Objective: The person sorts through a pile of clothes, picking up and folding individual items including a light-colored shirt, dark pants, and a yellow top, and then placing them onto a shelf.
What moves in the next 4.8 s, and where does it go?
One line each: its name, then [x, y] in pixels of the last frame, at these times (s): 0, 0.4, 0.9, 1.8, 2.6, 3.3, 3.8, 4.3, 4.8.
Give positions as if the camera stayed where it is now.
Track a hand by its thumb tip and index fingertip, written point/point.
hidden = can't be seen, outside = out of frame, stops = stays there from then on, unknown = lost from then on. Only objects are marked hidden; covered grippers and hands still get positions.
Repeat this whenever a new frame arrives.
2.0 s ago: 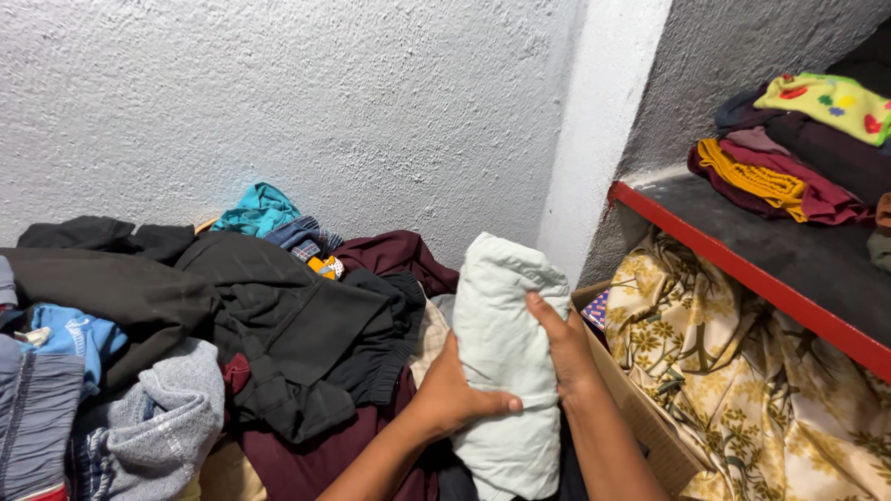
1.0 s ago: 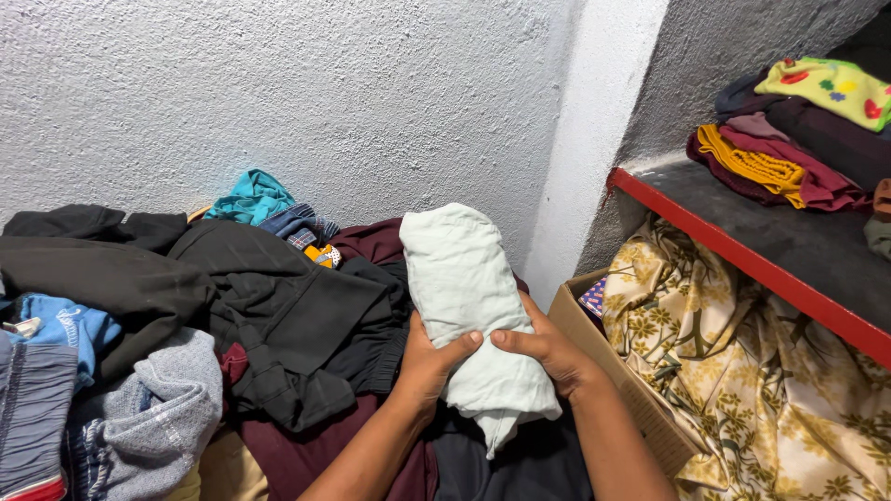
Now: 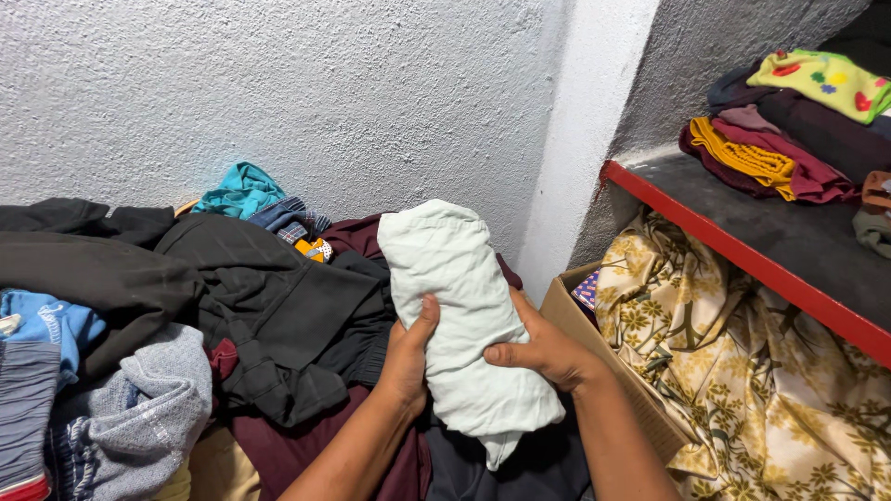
pale mint shirt: [466, 320] [460, 317] [472, 305] [472, 298] [535, 283] outside outside outside outside
left hand: [432, 298]/[449, 288] [428, 296]/[438, 283] [479, 328]/[439, 293] [453, 324]/[440, 284] [497, 340]/[468, 269] [584, 475]/[611, 412] outside/[822, 481] outside outside
right hand: [489, 356]/[486, 285] [479, 342]/[486, 282] [492, 309]/[495, 275] [510, 339]/[506, 267] [547, 325]/[562, 250] [812, 359]/outside outside outside outside

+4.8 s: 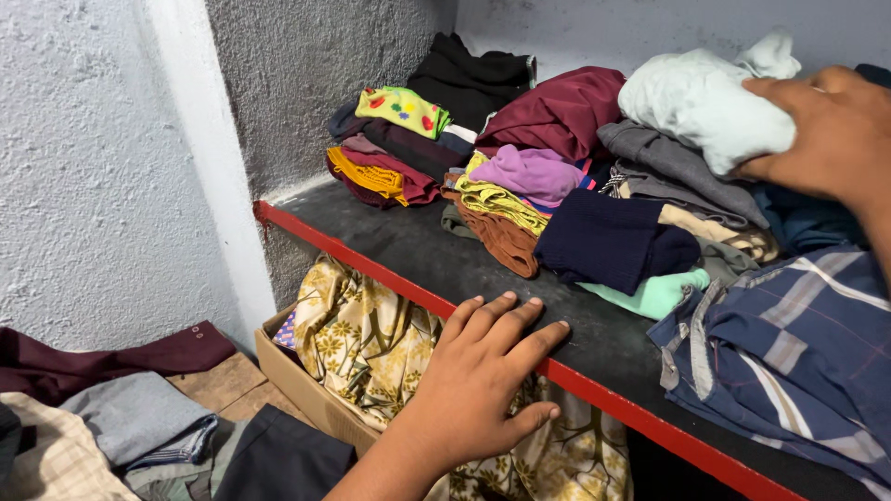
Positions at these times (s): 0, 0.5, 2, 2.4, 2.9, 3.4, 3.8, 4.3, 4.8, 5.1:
pale mint shirt: [707, 104] [708, 111] [709, 107] [738, 79] [699, 102] [763, 97] [762, 117] [762, 117] hidden hidden
left hand: [556, 411]/[562, 324] [554, 412]/[560, 325] [552, 407]/[558, 325] [550, 407]/[555, 325] [557, 404]/[559, 323] [580, 403]/[555, 323] [556, 430]/[552, 341] outside/[359, 419] outside/[149, 479] outside
right hand: [744, 176]/[756, 91] [695, 188]/[692, 97] [703, 168]/[739, 70] [759, 136]/[765, 62] [687, 153]/[751, 46] [634, 191]/[649, 107] [549, 246]/[515, 209] [531, 307]/[509, 294] [255, 488]/[226, 425] outside

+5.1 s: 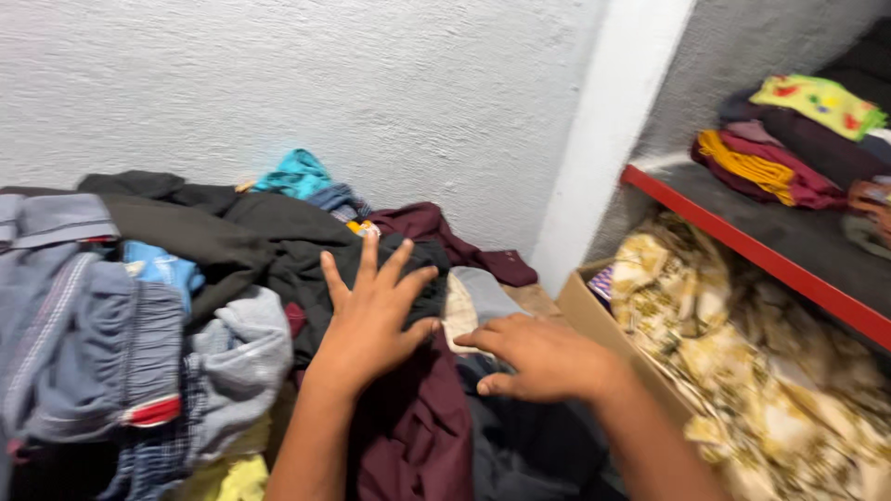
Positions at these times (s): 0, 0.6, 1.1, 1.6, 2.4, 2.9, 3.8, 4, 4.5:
black elastic-waist shorts: [429, 267] [429, 267] [429, 267] [419, 286] [506, 312] [607, 329] [545, 368] [575, 346] [673, 367]
charcoal pants: [299, 257] [312, 264] [347, 294] [332, 294] [355, 295] stops
left hand: [432, 333]/[432, 271] [381, 302]/[375, 260] [339, 253]/[327, 258] [332, 248]/[312, 244] [478, 318]/[480, 273] [481, 355]/[479, 296] [500, 357]/[501, 324] [507, 367]/[548, 314] [557, 422]/[595, 345]
right hand: [484, 398]/[461, 343] [457, 366]/[457, 326] [479, 326]/[477, 305] [446, 276]/[444, 264] [525, 304]/[517, 296] [640, 294]/[628, 277] [585, 348]/[580, 334] [616, 289]/[616, 272] [728, 285]/[730, 275]

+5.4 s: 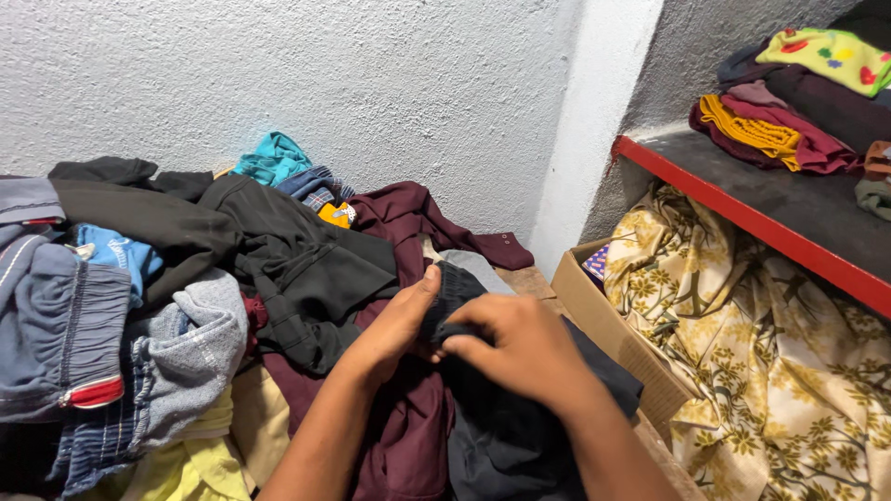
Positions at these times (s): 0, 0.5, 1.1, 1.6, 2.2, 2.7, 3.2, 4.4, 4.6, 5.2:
black elastic-waist shorts: [466, 313] [467, 327] [436, 293] [400, 280] [393, 309] [425, 382] [497, 281] [504, 371] [489, 384] [500, 366]
left hand: [433, 274]/[460, 303] [444, 299]/[464, 278] [406, 272]/[400, 211] [378, 274]/[364, 202] [344, 263]/[343, 223] [341, 396]/[395, 360] [385, 331]/[402, 319] [448, 409]/[478, 364] [449, 408]/[475, 330] [470, 361]/[472, 294]
right hand: [451, 344]/[453, 322] [504, 347]/[498, 330] [527, 307]/[525, 298] [478, 327]/[476, 303] [500, 337]/[492, 307] [505, 424]/[450, 342] [600, 326]/[573, 296] [470, 411]/[457, 394] [503, 402]/[485, 394] [516, 373]/[528, 308]

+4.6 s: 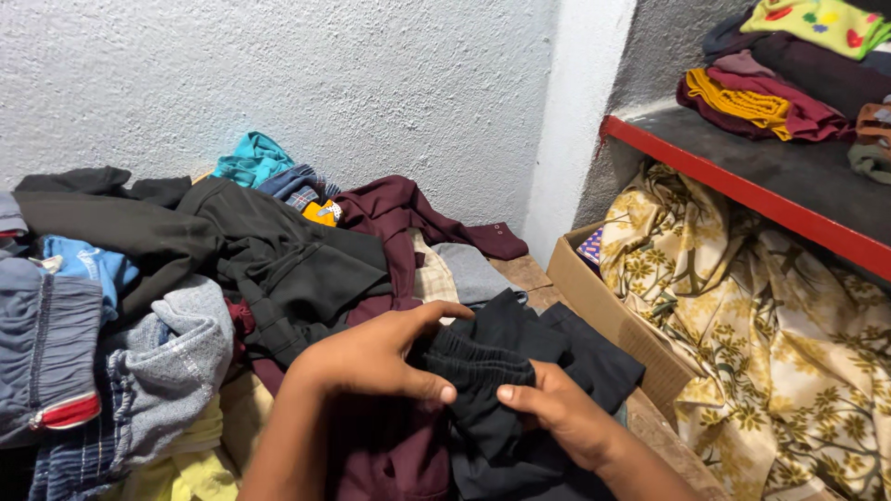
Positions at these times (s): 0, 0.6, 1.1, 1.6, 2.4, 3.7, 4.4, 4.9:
black elastic-waist shorts: [490, 373] [500, 355] [512, 355] [530, 339] [516, 347] [820, 348] outside outside
left hand: [450, 399]/[473, 318] [470, 351]/[469, 283] [472, 332]/[479, 285] [485, 317]/[491, 293] [496, 399]/[502, 366] [610, 476]/[693, 400] outside outside
right hand: [505, 391]/[487, 384] [517, 361]/[527, 294] [472, 423]/[479, 346] [552, 333]/[537, 305] [511, 401]/[517, 332] outside/[857, 318] outside outside

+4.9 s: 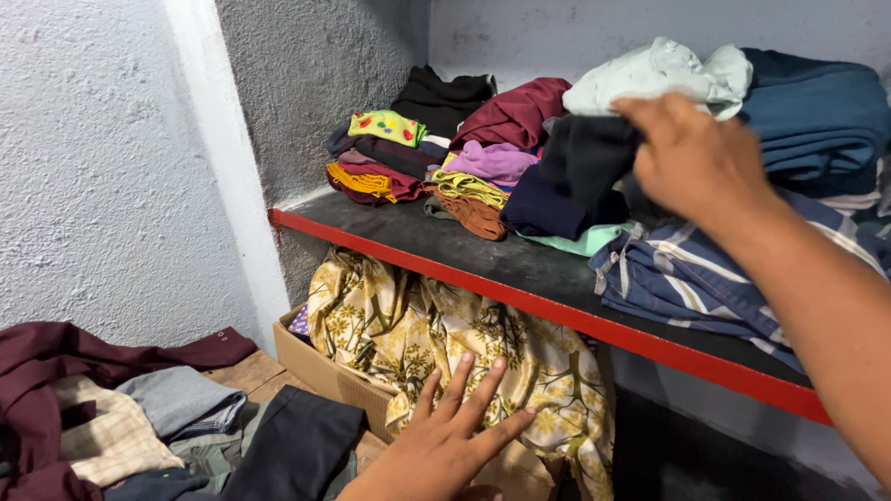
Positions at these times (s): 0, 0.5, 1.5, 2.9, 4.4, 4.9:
black elastic-waist shorts: [592, 160] [622, 140] [616, 198] hidden hidden hidden
light blue-gray garment: [184, 401] [184, 401] [184, 401] [184, 401] [192, 375] [184, 383]
left hand: [493, 463]/[530, 409] [474, 483]/[491, 394] [445, 489]/[471, 398] [186, 429]/[167, 336] [183, 440]/[166, 393] [197, 449]/[190, 409]
right hand: [645, 145]/[617, 101] [624, 171]/[616, 173] [625, 234]/[608, 185] [252, 415]/[230, 371] [284, 359]/[271, 346] [220, 463]/[225, 438]

